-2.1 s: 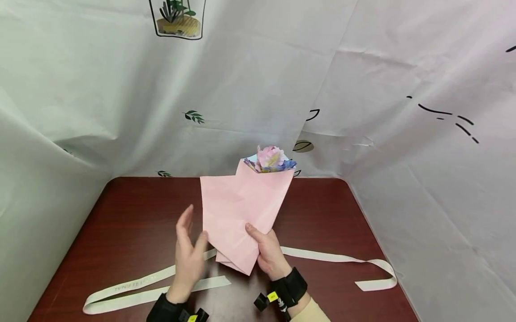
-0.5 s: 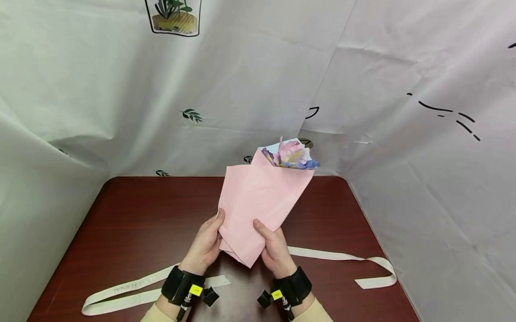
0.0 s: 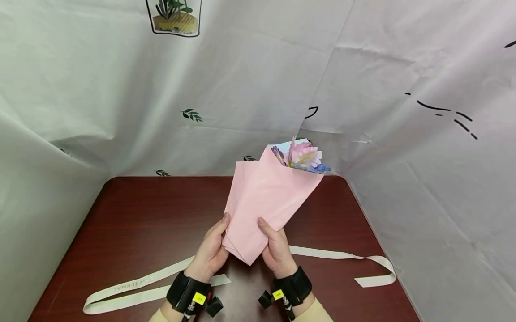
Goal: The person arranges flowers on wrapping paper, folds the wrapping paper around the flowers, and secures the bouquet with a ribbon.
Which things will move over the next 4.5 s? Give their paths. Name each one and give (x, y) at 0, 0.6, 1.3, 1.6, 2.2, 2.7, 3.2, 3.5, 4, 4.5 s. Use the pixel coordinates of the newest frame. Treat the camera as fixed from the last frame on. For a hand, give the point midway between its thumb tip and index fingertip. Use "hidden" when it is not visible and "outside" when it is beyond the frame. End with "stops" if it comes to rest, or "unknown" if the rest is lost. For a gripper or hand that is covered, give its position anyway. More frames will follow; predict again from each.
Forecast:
flower bouquet in pink wrapping paper: (268, 199) (268, 199) (264, 196) (268, 198) (257, 206) (244, 206) (258, 198) (259, 205) (252, 209) (245, 215)
left hand: (233, 215) (224, 216) (244, 207) (237, 201) (233, 201) (229, 195) (241, 219) (243, 236) (237, 221) (228, 192)
right hand: (261, 216) (259, 217) (252, 221) (251, 223) (250, 224) (243, 235) (252, 226) (253, 229) (249, 238) (243, 247)

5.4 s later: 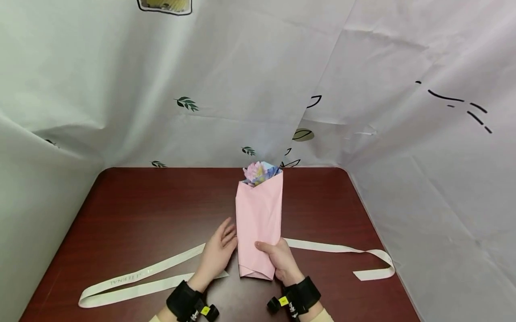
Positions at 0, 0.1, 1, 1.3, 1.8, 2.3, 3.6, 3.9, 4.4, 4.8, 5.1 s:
long cream ribbon: (198, 250) (198, 250) (198, 250) (198, 250) (198, 250) (198, 250) (198, 250) (209, 241) (206, 244) (207, 241) (210, 238)
left hand: (236, 230) (243, 236) (254, 251) (255, 252) unknown
right hand: (258, 242) (257, 243) (261, 239) (274, 236) (271, 240) (275, 242) (292, 236) (306, 238) (309, 246) (308, 237) (314, 226)

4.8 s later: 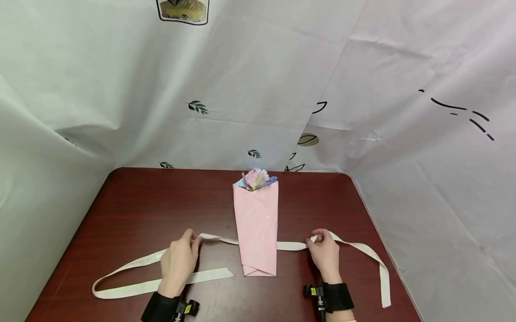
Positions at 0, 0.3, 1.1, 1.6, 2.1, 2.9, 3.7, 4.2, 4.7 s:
long cream ribbon: (216, 238) (220, 234) (226, 232) (260, 209) (266, 215) (262, 224) (265, 230) (263, 230) (258, 232)
left hand: (198, 242) (196, 225) (209, 194) (281, 216) (271, 214) (269, 227) (266, 224) (262, 224) (261, 228)
right hand: (312, 239) (318, 228) (312, 210) (263, 232) (259, 225) (269, 209) (281, 210) (266, 236) (263, 240)

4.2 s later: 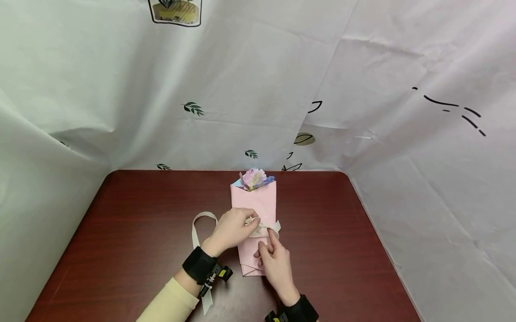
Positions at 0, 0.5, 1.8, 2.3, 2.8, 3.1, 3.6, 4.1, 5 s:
long cream ribbon: (260, 230) (255, 231) (249, 236) (249, 236) (252, 236) (253, 236) (253, 238) stops
left hand: (259, 224) (258, 228) (232, 231) (225, 236) (217, 231) (211, 231) (203, 240) (199, 241) (184, 236)
right hand: (264, 235) (261, 239) (302, 242) (313, 238) (327, 233) (333, 235) (340, 245) (355, 254) (362, 257)

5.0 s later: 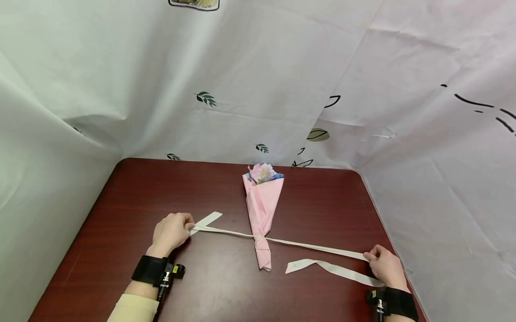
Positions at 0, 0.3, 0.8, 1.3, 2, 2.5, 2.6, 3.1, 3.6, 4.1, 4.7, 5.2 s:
left hand: (192, 229) (189, 229) (215, 221) (223, 227) (230, 209) (250, 215) (253, 216) (262, 223) (262, 222) (256, 228) (255, 222) (253, 224)
right hand: (373, 260) (369, 260) (333, 236) (275, 246) (277, 251) stops

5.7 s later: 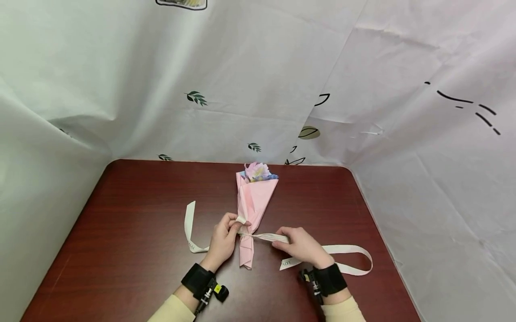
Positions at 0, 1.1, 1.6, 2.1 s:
long cream ribbon: (248, 235) (247, 224) stops
right hand: (275, 245) (212, 197) (247, 230) (248, 224)

